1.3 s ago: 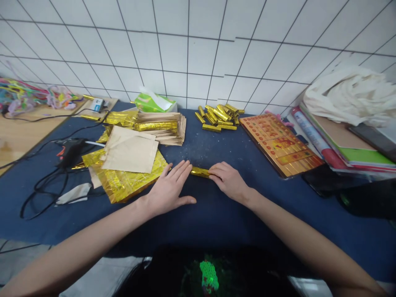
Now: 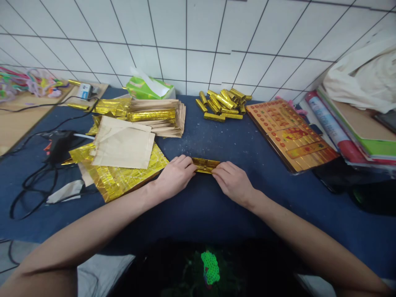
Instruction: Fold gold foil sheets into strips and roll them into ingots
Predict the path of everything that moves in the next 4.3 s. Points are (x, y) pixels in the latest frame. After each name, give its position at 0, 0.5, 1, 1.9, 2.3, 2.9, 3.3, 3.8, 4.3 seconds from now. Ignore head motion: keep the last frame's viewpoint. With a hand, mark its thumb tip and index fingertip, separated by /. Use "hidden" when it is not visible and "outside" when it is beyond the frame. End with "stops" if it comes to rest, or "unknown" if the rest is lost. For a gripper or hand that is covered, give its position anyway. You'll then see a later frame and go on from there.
folded gold foil strip: (205, 166) (205, 164) (205, 163) (202, 173) (204, 177) (203, 166) stops
left hand: (194, 171)/(193, 172) (194, 165)/(192, 167) (195, 163)/(190, 165) (198, 177)/(197, 167) (195, 177)/(205, 163) (199, 167)/(201, 163) (203, 164)/(204, 153) (200, 160)/(201, 156) (201, 161)/(200, 158)
right hand: (215, 174)/(211, 176) (217, 167)/(214, 170) (216, 167)/(215, 170) (198, 199)/(199, 187) (208, 164)/(207, 163) (208, 159)/(216, 157) (212, 156)/(213, 160) (213, 154)/(216, 163) (212, 157)/(212, 162)

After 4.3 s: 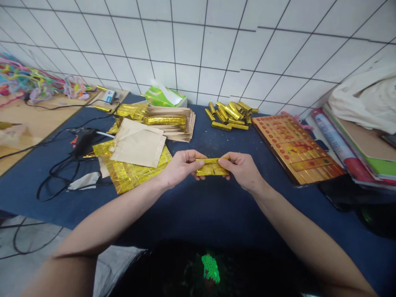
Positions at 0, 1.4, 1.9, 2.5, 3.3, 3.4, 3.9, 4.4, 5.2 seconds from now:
folded gold foil strip: (211, 167) (207, 174) (204, 170) stops
left hand: (207, 164)/(206, 161) (203, 167)/(203, 171) (199, 166)/(201, 166) (196, 171)/(198, 173) (196, 165)/(196, 164) (196, 165)/(197, 162) (196, 166)/(196, 163) (192, 164)/(196, 165) (203, 176)/(205, 162)
right hand: (217, 161)/(217, 166) (211, 168)/(209, 171) (209, 176)/(209, 176) (210, 169)/(207, 171) (212, 167)/(209, 170) (212, 167)/(209, 171) (211, 168)/(210, 164) (212, 168)/(212, 169) (205, 193)/(203, 167)

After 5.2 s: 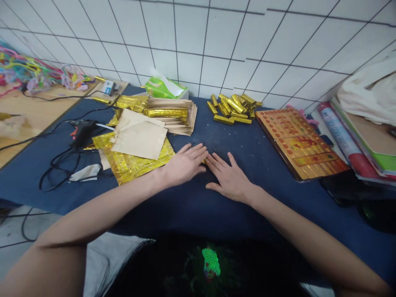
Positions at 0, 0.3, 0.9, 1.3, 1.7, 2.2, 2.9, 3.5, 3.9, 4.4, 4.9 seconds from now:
left hand: (204, 169)/(207, 155) (205, 189)/(206, 160) (200, 185)/(205, 158) unknown
right hand: (206, 185)/(204, 161) (209, 187)/(206, 162) (205, 200)/(207, 171) (205, 198)/(207, 168) (210, 196)/(209, 170) (216, 180)/(212, 165) (206, 190)/(207, 167) (215, 177)/(208, 167) (218, 176)/(211, 168) (217, 171)/(213, 170) (218, 168)/(214, 170)

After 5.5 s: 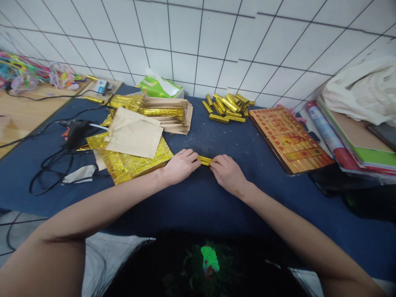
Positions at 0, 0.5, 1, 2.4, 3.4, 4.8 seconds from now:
folded gold foil strip: (205, 161) (204, 160) (205, 159) (207, 138) (208, 151) (211, 141)
left hand: (196, 165)/(196, 166) (195, 166)/(198, 163) (196, 157)/(197, 160) (216, 148)/(212, 145) (215, 142)/(206, 149) (207, 140)/(199, 148)
right hand: (212, 167)/(210, 169) (211, 168)/(209, 169) (212, 160)/(210, 164) (212, 149)/(210, 159) (205, 157)/(207, 169) (222, 137)/(225, 152)

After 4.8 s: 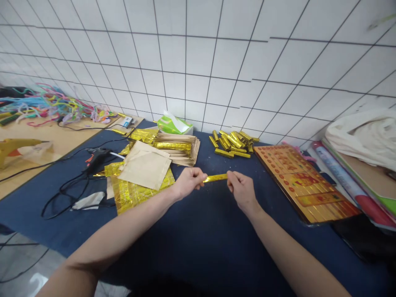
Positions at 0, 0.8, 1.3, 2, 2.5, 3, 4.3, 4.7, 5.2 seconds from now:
folded gold foil strip: (216, 177) (217, 186) (215, 198) (213, 185) (209, 183) (209, 182) (209, 184) stops
left hand: (211, 176)/(204, 183) (216, 191)/(214, 198) (221, 193)/(215, 202) (212, 178)/(205, 187) (207, 179)/(208, 175) (218, 184)/(214, 188) (210, 172)/(203, 178) (208, 179)/(199, 187) (207, 181)/(197, 188)
right hand: (226, 174)/(230, 189) (220, 180)/(228, 196) (215, 188)/(221, 204) (220, 183)/(223, 198) (217, 185)/(217, 198) (213, 189)/(215, 201) (210, 190)/(215, 202) (212, 189)/(215, 192) (211, 191)/(216, 206)

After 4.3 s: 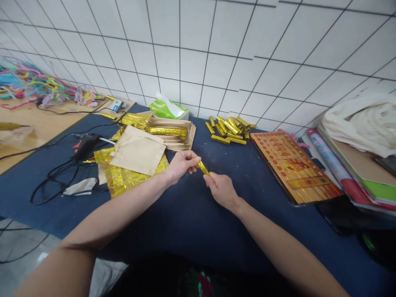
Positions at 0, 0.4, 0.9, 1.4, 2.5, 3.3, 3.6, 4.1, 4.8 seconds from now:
folded gold foil strip: (204, 169) (203, 170) (204, 171) (204, 171) (204, 170) (203, 169) (203, 170) (202, 173) (203, 178)
left hand: (205, 157)/(197, 164) (203, 165)/(193, 173) (202, 167)/(191, 173) (201, 162)/(192, 173) (206, 163)/(197, 172) (200, 161)/(196, 170) (205, 178)/(204, 183) (199, 167)/(194, 174) (204, 174)/(205, 175)
right hand: (205, 175)/(209, 187) (206, 174)/(209, 178) (206, 176)/(211, 190) (207, 176)/(212, 181) (206, 175)/(210, 187) (206, 176)/(207, 175) (203, 178)/(206, 186) (205, 177)/(208, 189) (203, 181)/(204, 191)

